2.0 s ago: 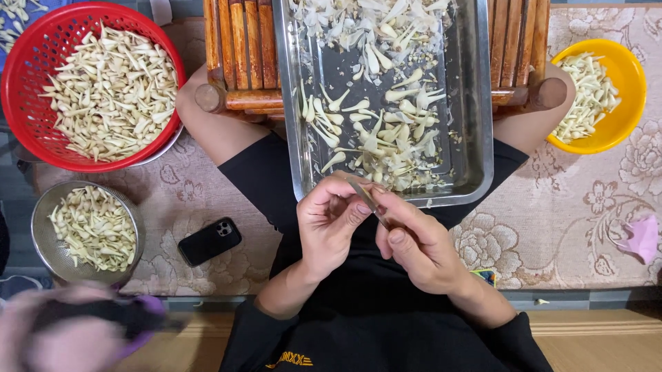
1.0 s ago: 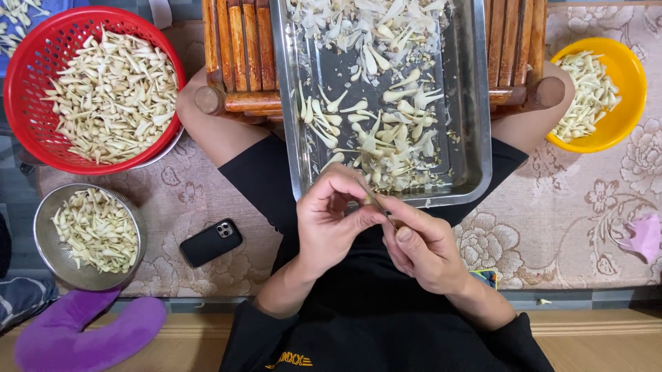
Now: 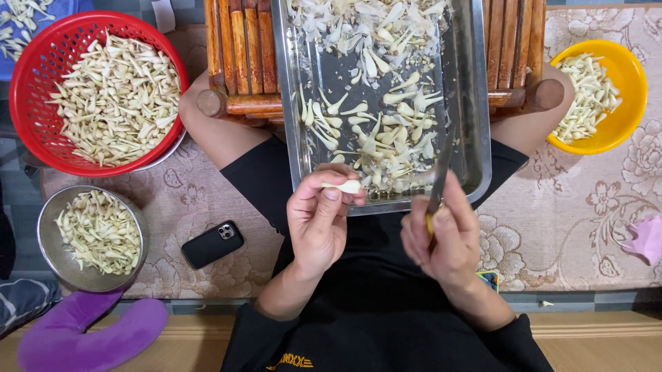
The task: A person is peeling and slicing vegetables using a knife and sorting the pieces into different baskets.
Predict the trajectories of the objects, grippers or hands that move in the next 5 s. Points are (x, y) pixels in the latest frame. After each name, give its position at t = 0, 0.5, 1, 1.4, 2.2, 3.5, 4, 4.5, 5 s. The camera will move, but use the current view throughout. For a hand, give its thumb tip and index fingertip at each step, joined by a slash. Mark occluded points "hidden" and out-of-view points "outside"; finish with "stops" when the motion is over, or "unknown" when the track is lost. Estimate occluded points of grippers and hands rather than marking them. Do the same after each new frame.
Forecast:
small knife with yellow handle: (438, 191) (376, 216) (383, 212) (397, 196) (381, 226) (375, 226) (376, 226) (378, 213) (435, 177)
small white shallot bulb: (345, 187) (364, 196) (357, 206) (359, 204) (357, 206) (361, 208) (357, 209) (371, 223) (395, 238)
left hand: (334, 188)/(347, 180) (349, 204)/(355, 200) (354, 204)/(363, 206) (348, 212)/(354, 207) (354, 209)/(345, 198) (361, 221)/(361, 205) (365, 225)/(354, 203) (386, 237)/(363, 195) (412, 243)/(402, 232)
right hand: (438, 211)/(445, 160) (391, 231)/(380, 183) (395, 227)/(374, 191) (411, 225)/(389, 176) (403, 242)/(377, 203) (392, 243)/(374, 202) (393, 238)/(369, 209) (395, 233)/(387, 211) (447, 205)/(441, 160)

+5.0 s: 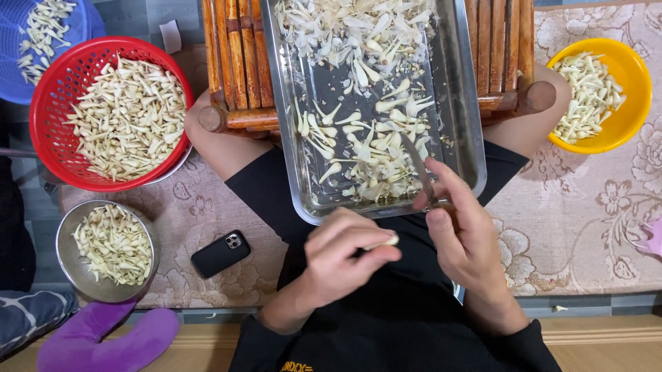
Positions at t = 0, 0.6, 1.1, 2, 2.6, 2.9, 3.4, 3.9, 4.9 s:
small knife with yellow handle: (425, 181) (649, 144) (563, 184) (389, 253) (389, 252) (391, 255) (386, 246) (384, 242) (429, 175)
small white shallot bulb: (323, 150) (331, 154) (338, 157) (377, 235) (378, 233) (377, 237) (377, 231) (378, 231) (366, 236)
left hand: (403, 246)/(392, 235) (325, 167)/(333, 148) (340, 162)/(337, 156) (385, 241)/(380, 230) (384, 245)/(382, 229) (387, 246)/(379, 232) (382, 244)/(374, 231) (384, 247)/(373, 236) (367, 244)/(371, 230)
right hand: (437, 209)/(431, 164) (629, 117)/(635, 113) (547, 200)/(551, 183) (407, 267)/(386, 238) (405, 263)/(387, 238) (406, 269)/(386, 242) (393, 259)/(382, 237) (393, 254)/(385, 236) (436, 200)/(436, 163)

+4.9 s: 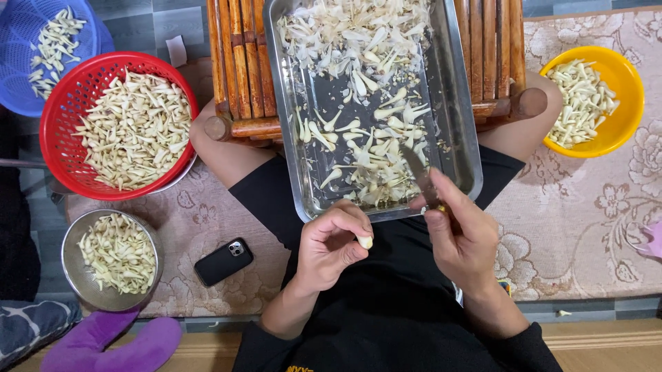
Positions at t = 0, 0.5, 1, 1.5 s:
small knife with yellow handle: (425, 182) (402, 225) (392, 248) (383, 240)
small white shallot bulb: (365, 241) (357, 229) (361, 223) (370, 223)
left hand: (367, 248)/(370, 235) (378, 239)/(368, 226) (366, 232)/(373, 221) (371, 232)/(373, 222)
right hand: (433, 205)/(432, 170) (409, 243)/(390, 209) (403, 262)/(384, 224) (402, 250)/(377, 218)

